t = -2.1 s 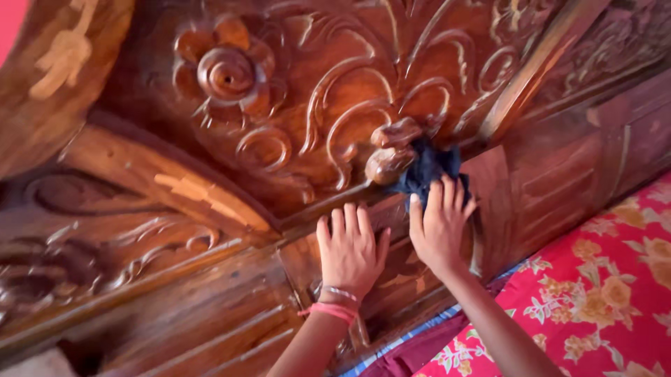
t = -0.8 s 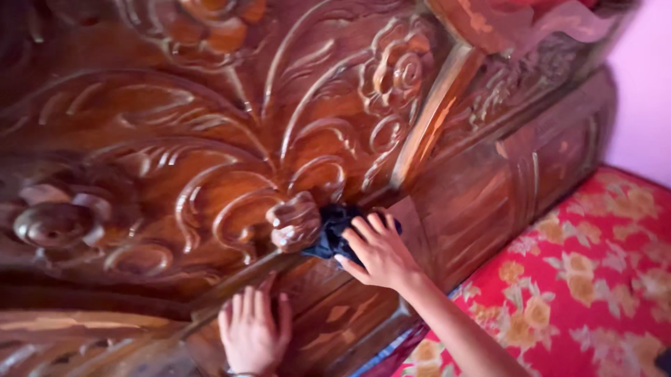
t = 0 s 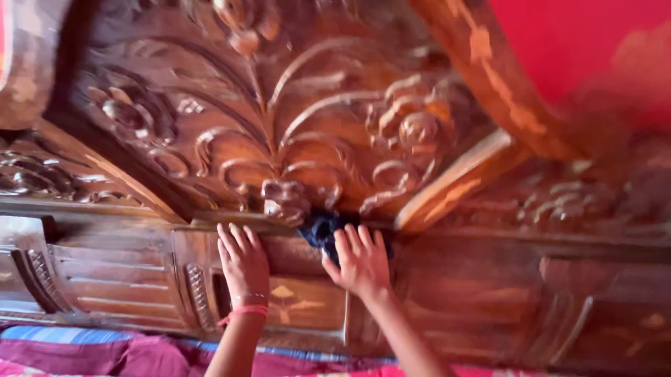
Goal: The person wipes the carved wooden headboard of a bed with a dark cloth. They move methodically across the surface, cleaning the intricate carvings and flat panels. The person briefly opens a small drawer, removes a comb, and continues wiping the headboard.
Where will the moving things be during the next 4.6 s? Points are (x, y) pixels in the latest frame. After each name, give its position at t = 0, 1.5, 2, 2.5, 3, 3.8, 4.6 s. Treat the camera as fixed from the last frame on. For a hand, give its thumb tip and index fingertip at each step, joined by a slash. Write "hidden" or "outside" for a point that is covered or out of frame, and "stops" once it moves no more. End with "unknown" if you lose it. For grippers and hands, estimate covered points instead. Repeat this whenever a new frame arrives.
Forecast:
dark blue cloth: (335, 235) (363, 243) (363, 248) (373, 259) (418, 263) (443, 253) (456, 251)
left hand: (252, 246)/(242, 225) (257, 237)/(251, 216) (275, 246)/(256, 220) (318, 252)/(307, 230) (335, 259)/(335, 229) (350, 297)/(343, 232) (345, 295)/(340, 229)
right hand: (326, 257)/(340, 232) (334, 248)/(360, 241) (349, 267)/(365, 248) (391, 288)/(388, 272) (419, 286)/(427, 261) (458, 277)/(456, 251) (453, 265)/(454, 255)

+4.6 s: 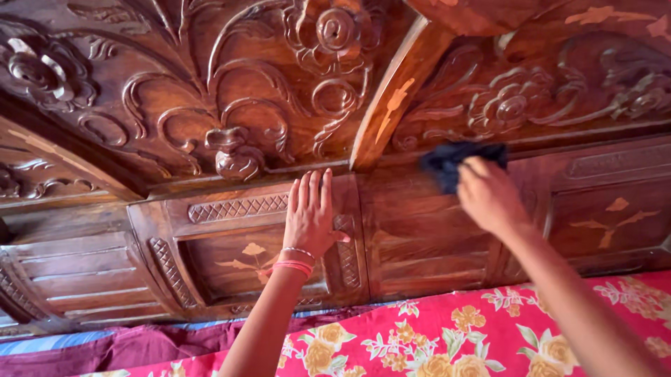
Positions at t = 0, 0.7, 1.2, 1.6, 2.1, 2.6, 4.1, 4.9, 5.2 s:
dark blue cloth: (461, 165) (392, 178) (459, 169) (376, 231) (448, 194) (385, 216) (413, 231) (398, 208) (396, 218)
left hand: (350, 241)/(326, 168) (349, 242)/(328, 170) (349, 238)/(325, 168) (327, 224)/(327, 168) (350, 239)/(326, 166) (345, 230)/(328, 166) (350, 240)/(327, 168) stops
right hand: (462, 181)/(460, 171) (382, 200)/(376, 186) (444, 190)/(450, 180) (375, 255)/(370, 243) (441, 217)/(436, 184) (374, 255)/(361, 221) (420, 264)/(393, 239) (378, 245)/(375, 206) (385, 252)/(366, 219)

